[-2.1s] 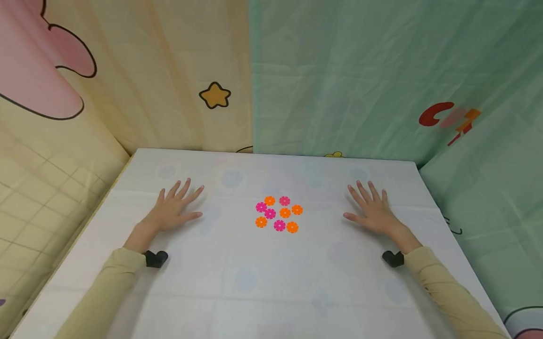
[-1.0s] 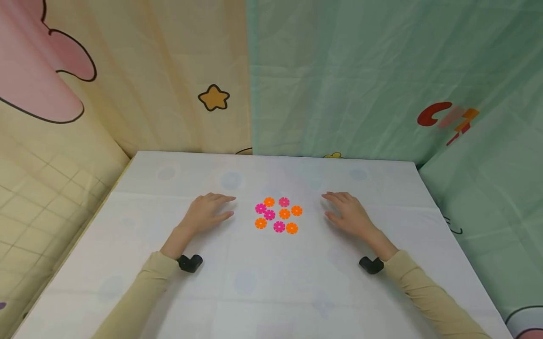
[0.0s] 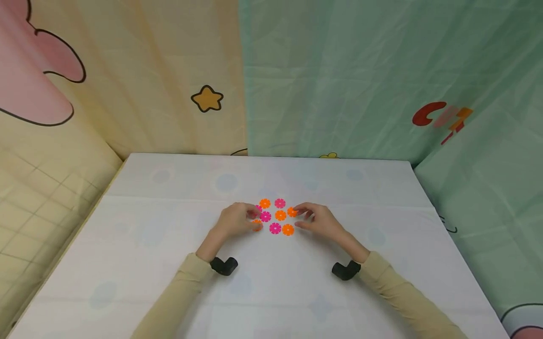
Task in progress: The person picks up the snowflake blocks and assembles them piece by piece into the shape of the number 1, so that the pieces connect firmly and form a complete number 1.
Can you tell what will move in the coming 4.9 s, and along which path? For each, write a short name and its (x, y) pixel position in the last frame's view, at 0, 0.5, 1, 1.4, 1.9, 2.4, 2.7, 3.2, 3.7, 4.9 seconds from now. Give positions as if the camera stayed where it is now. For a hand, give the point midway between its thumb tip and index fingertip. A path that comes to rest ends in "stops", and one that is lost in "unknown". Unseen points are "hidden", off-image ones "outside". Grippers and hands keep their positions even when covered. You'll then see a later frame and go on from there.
orange snowflake block: (257, 225) (258, 224) (258, 224) (258, 223) (257, 223) (257, 222) (257, 220) (255, 195) (264, 192) (270, 193)
orange snowflake block: (288, 230) (288, 230) (287, 229) (287, 229) (286, 228) (287, 228) (288, 224) (290, 205) (283, 193) (277, 190)
left hand: (258, 223) (257, 225) (256, 226) (256, 225) (255, 224) (256, 224) (255, 221) (255, 195) (261, 188) (268, 189)
right hand: (293, 219) (285, 227) (284, 230) (284, 230) (284, 230) (285, 230) (286, 224) (288, 203) (281, 190) (278, 187)

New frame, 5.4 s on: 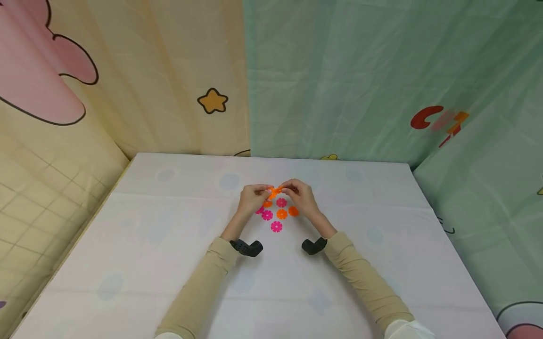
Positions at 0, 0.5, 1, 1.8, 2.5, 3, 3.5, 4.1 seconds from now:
orange snowflake block: (272, 194) (274, 193) (275, 193) (275, 201) (269, 200) (260, 200) stops
orange snowflake block: (278, 190) (279, 189) (281, 189) (279, 195) (273, 198) (265, 197) stops
orange snowflake block: (294, 211) (294, 211) (294, 211) (294, 211) (294, 211) (294, 211) (294, 210) (292, 199)
left hand: (269, 190) (271, 189) (273, 189) (273, 189) (269, 196) (259, 195) stops
right hand: (279, 189) (280, 188) (283, 186) (279, 191) (285, 198) (293, 210) (293, 211) (291, 200)

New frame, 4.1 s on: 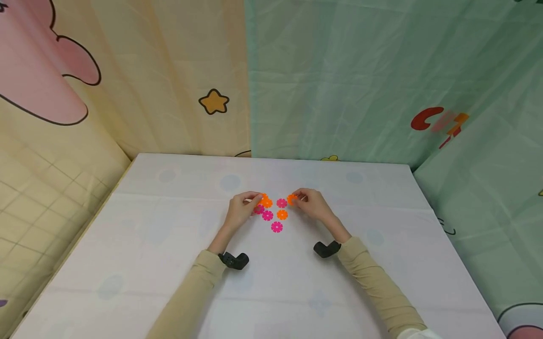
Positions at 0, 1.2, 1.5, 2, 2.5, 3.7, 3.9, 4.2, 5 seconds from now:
orange snowflake block: (292, 200) (278, 193) (278, 193) (278, 193) (276, 193) (274, 193) (272, 194) (269, 194) (262, 192)
right hand: (291, 200) (277, 190) (277, 190) (277, 190) (276, 191) (276, 190) (274, 191) (275, 194) (280, 218)

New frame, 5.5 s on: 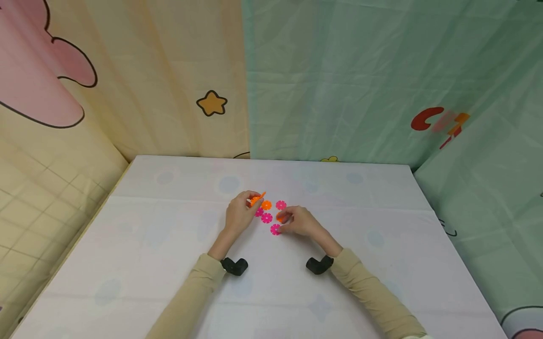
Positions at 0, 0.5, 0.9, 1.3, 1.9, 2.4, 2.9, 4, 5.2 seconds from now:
orange snowflake block: (249, 204) (249, 206) (251, 205) (252, 206) (257, 209) (260, 210) (261, 211) hidden (249, 205)
orange snowflake block: (262, 195) (261, 195) (263, 197) (265, 198) (269, 202) (271, 202) (271, 202) (269, 200) (257, 199)
pink snowflake block: (276, 229) (276, 228) (277, 227) (280, 214) (279, 198) (279, 197) (278, 199) (277, 196) (260, 195)
left hand: (259, 199) (258, 199) (260, 200) (262, 202) (266, 206) (269, 207) (269, 206) (268, 204) (261, 198)
right hand: (275, 226) (274, 230) (274, 226) (277, 212) (279, 195) (278, 194) (277, 195) (274, 195) (281, 211)

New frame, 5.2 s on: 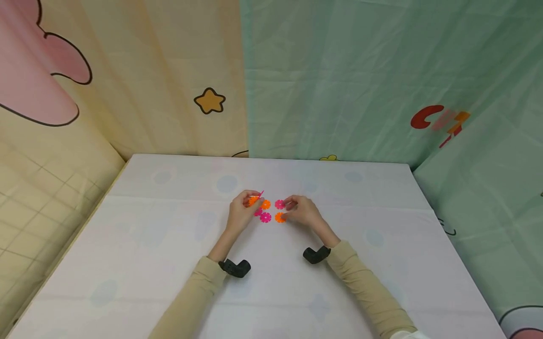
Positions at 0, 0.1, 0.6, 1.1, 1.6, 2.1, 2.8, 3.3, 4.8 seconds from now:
pink snowflake block: (259, 195) (259, 195) (259, 195) (259, 195) (259, 197) (264, 199) (269, 198) (271, 199) (268, 197)
orange snowflake block: (280, 218) (280, 218) (280, 215) (280, 216) (281, 217) (284, 215) (283, 192) (279, 193) (275, 192)
left hand: (260, 197) (259, 197) (259, 198) (259, 198) (259, 200) (263, 201) (268, 201) (271, 203) (268, 200)
right hand: (280, 211) (279, 212) (277, 215) (277, 215) (276, 217) (282, 213) (281, 189) (277, 187) (274, 188)

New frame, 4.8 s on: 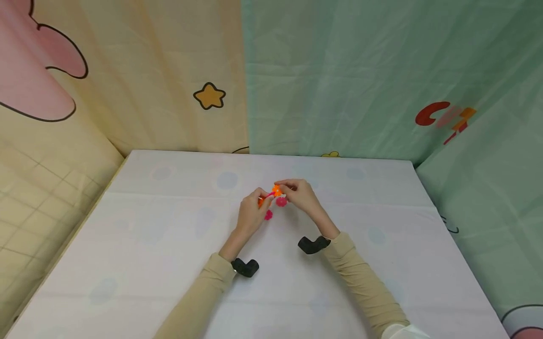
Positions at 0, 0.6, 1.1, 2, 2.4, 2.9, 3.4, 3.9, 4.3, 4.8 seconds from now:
orange snowflake block: (261, 202) (263, 203) (250, 201) (242, 199) hidden hidden hidden hidden hidden hidden
pink snowflake block: (269, 195) (270, 197) (256, 194) (248, 192) (248, 194) (252, 196) (255, 198) (256, 200) stops
orange snowflake block: (277, 190) (277, 194) (263, 190) (256, 188) (255, 189) (260, 191) (263, 193) (266, 194) stops
pink snowflake block: (282, 202) (282, 202) (282, 202) (281, 200) (281, 200) (281, 198) (279, 190) (277, 186) (275, 188) (275, 191)
left hand: (269, 198) (273, 197) (260, 194) (253, 192) (252, 193) (258, 195) (261, 196) (264, 198) stops
right hand: (275, 186) (278, 188) (284, 191) (277, 202) (278, 201) (279, 196) (277, 187) stops

